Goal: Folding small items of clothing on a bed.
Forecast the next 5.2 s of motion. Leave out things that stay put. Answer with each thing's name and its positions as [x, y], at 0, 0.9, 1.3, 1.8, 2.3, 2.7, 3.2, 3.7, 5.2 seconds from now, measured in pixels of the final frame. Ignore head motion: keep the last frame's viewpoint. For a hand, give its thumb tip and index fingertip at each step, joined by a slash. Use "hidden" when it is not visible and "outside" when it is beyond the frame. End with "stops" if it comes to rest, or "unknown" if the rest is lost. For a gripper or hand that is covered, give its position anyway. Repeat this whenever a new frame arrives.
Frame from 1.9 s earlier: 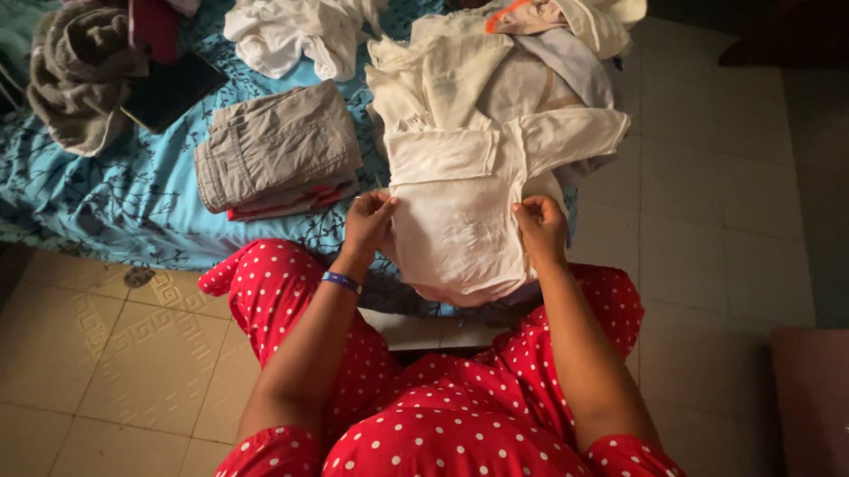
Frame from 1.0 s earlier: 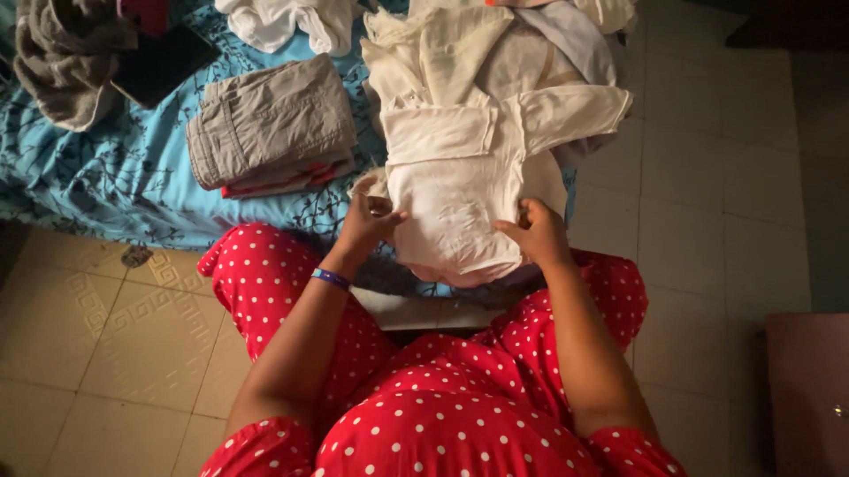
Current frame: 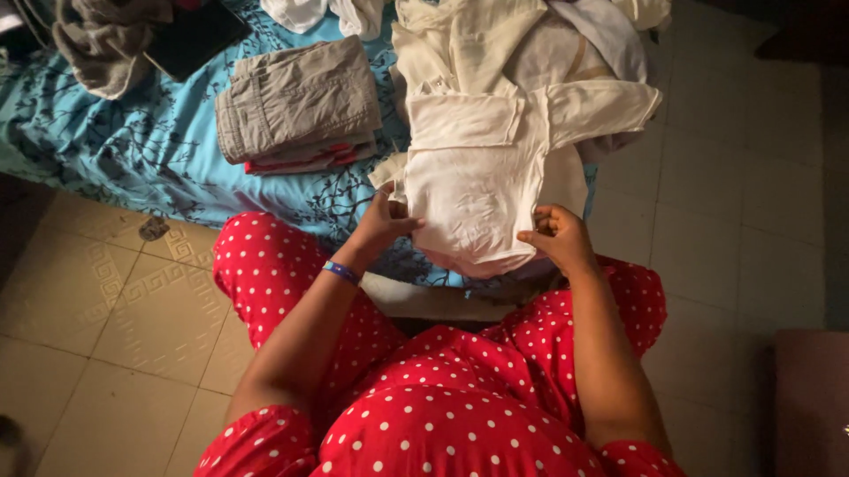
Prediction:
left hand: [421, 222]/[398, 182] [458, 216]/[451, 169] [462, 213]/[440, 160] [474, 176]/[474, 129] [472, 161]/[459, 110] [469, 153]/[439, 99] [469, 160]/[433, 104] [477, 214]/[475, 149] [445, 228]/[430, 173]
right hand: [521, 233]/[530, 214] [446, 222]/[467, 169] [493, 211]/[528, 169] [461, 171]/[485, 118] [453, 177]/[466, 121] [454, 166]/[468, 120] [456, 169]/[471, 123] [466, 203]/[485, 151] [513, 225]/[533, 192]

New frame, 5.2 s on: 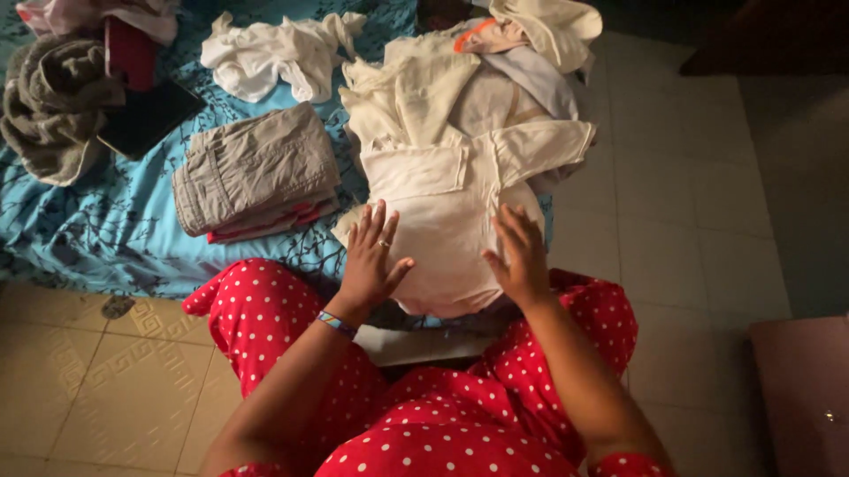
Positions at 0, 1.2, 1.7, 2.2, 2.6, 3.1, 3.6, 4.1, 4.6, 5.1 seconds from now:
left hand: [416, 262]/[395, 212] [428, 193]/[425, 159] [441, 202]/[415, 147] [444, 201]/[418, 150] [438, 270]/[424, 213] [448, 265]/[445, 229] [448, 299]/[453, 255] [441, 294]/[433, 247] [398, 270]/[387, 246] [431, 312]/[427, 316]
right hand: [480, 251]/[494, 218] [446, 203]/[448, 166] [425, 210]/[438, 157] [428, 194]/[438, 147] [438, 277]/[443, 222] [431, 262]/[441, 211] [430, 305]/[445, 248] [464, 288]/[483, 244] [501, 283]/[503, 260] [489, 313]/[483, 306]

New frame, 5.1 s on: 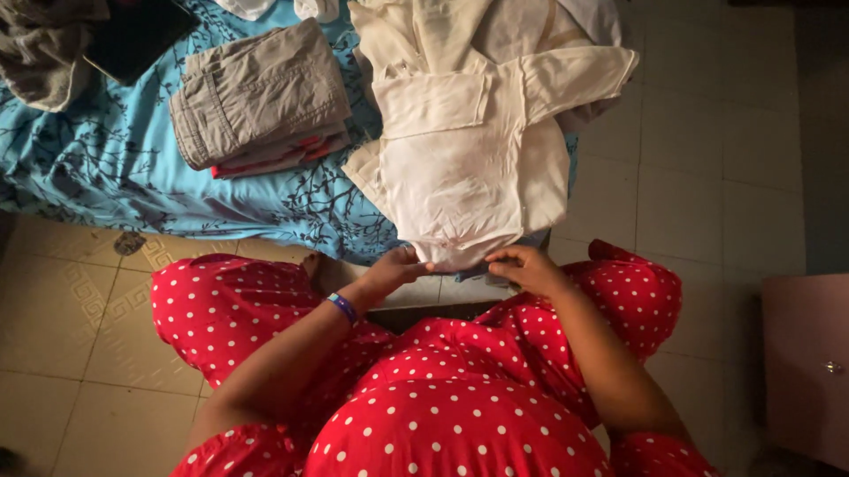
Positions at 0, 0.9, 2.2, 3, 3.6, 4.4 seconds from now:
left hand: [432, 266]/[427, 270] [463, 274]/[467, 268] [448, 247]/[454, 256] [447, 244]/[455, 250] [448, 246]/[458, 259] [457, 256]/[459, 265]
right hand: [492, 270]/[486, 262] [483, 252]/[485, 255] [475, 233]/[476, 242] [469, 242]/[476, 248] [465, 244]/[472, 248] [483, 231]/[478, 237]

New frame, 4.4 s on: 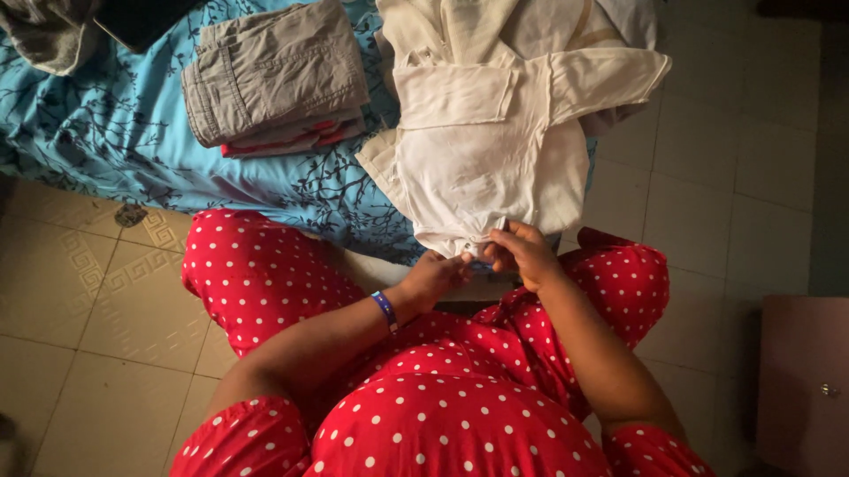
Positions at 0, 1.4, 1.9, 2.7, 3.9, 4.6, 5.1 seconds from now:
left hand: [467, 254]/[468, 264] [465, 244]/[481, 245] [473, 255]/[473, 256] [472, 243]/[477, 247] [467, 276]/[470, 274] [431, 249]/[441, 263] [428, 249]/[427, 250]
right hand: [497, 231]/[490, 236] [487, 237]/[487, 244] [486, 244]/[484, 240] [493, 245]/[477, 240] [486, 273]/[491, 255] [502, 248]/[501, 244] [496, 261]/[497, 250]

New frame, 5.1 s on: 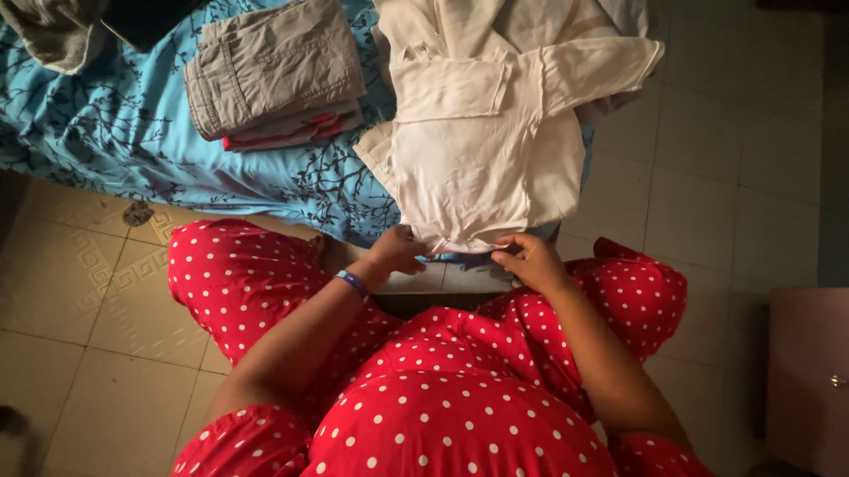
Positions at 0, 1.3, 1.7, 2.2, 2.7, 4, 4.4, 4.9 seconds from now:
white long-sleeved baby bodysuit: [463, 150] [458, 145] [459, 148] [466, 150] [458, 130] [467, 152] [460, 152] [470, 165]
left hand: [427, 246]/[426, 247] [446, 220]/[440, 208] [460, 182]/[436, 123] [434, 115]/[446, 96] [401, 52]/[407, 47] [471, 135]/[469, 78] [450, 123]/[434, 56] [486, 156]/[490, 108]
right hand: [495, 257]/[496, 246] [476, 227]/[495, 190] [494, 185]/[529, 143] [505, 106]/[516, 87] [495, 85]/[506, 72] [457, 128]/[483, 65] [473, 139]/[495, 89] [620, 112]/[607, 105]

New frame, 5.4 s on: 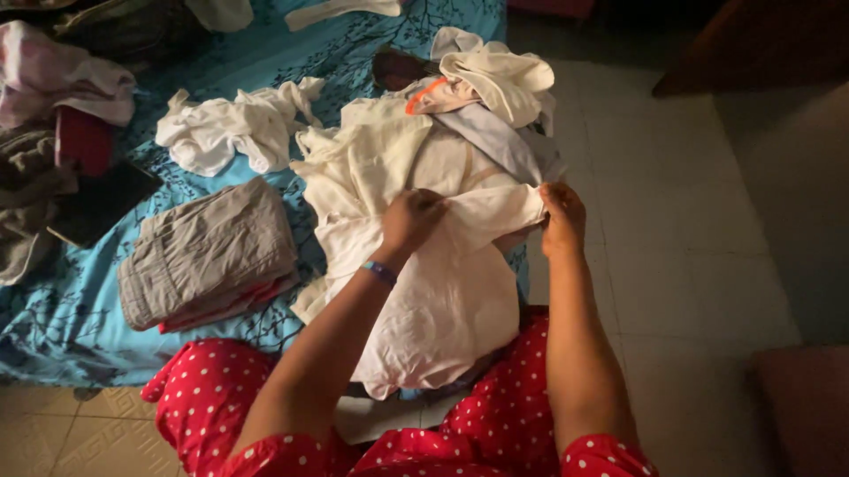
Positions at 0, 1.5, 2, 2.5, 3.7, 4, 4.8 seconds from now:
white long-sleeved baby bodysuit: [413, 289] [402, 287] [401, 285] [394, 295] [390, 306] [391, 305] [375, 302]
left hand: [449, 205]/[441, 204] [493, 264]/[491, 208] [481, 274]/[480, 222] [393, 295]/[360, 247] [358, 253]/[350, 242] [347, 263]/[342, 242] [330, 238]/[327, 228]
right hand: [544, 191]/[547, 186] [515, 220]/[523, 201] [536, 211]/[542, 187] [521, 218]/[526, 201] [411, 283]/[415, 265] [411, 280]/[414, 267] [336, 274]/[330, 268]

